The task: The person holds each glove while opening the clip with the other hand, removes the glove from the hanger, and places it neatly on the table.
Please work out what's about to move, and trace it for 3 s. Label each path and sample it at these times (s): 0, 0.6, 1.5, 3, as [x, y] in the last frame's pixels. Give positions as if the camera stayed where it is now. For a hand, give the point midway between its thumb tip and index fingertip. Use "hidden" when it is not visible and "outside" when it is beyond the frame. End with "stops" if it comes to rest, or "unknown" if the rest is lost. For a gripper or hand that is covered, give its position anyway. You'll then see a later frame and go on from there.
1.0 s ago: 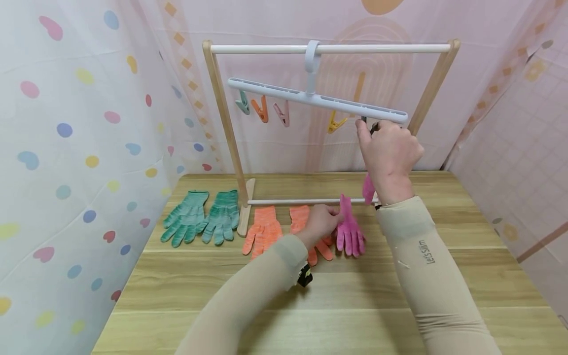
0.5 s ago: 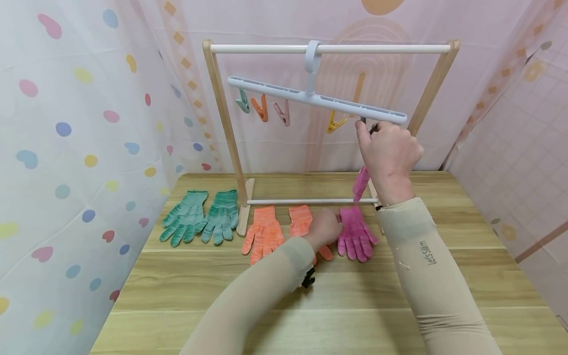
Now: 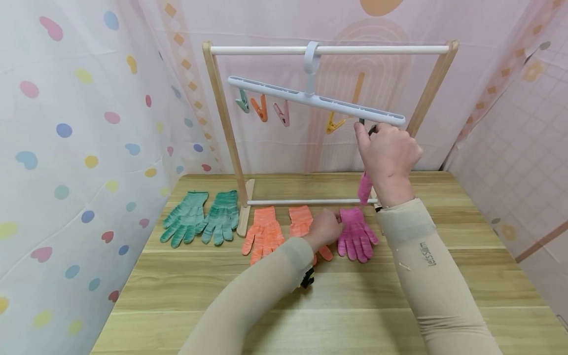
pink knit glove: [366, 187] [366, 187] [369, 184] [378, 183]
left hand: [329, 225] [334, 218] [354, 189] [354, 188]
right hand: [352, 137] [350, 137] [369, 143] [377, 150]

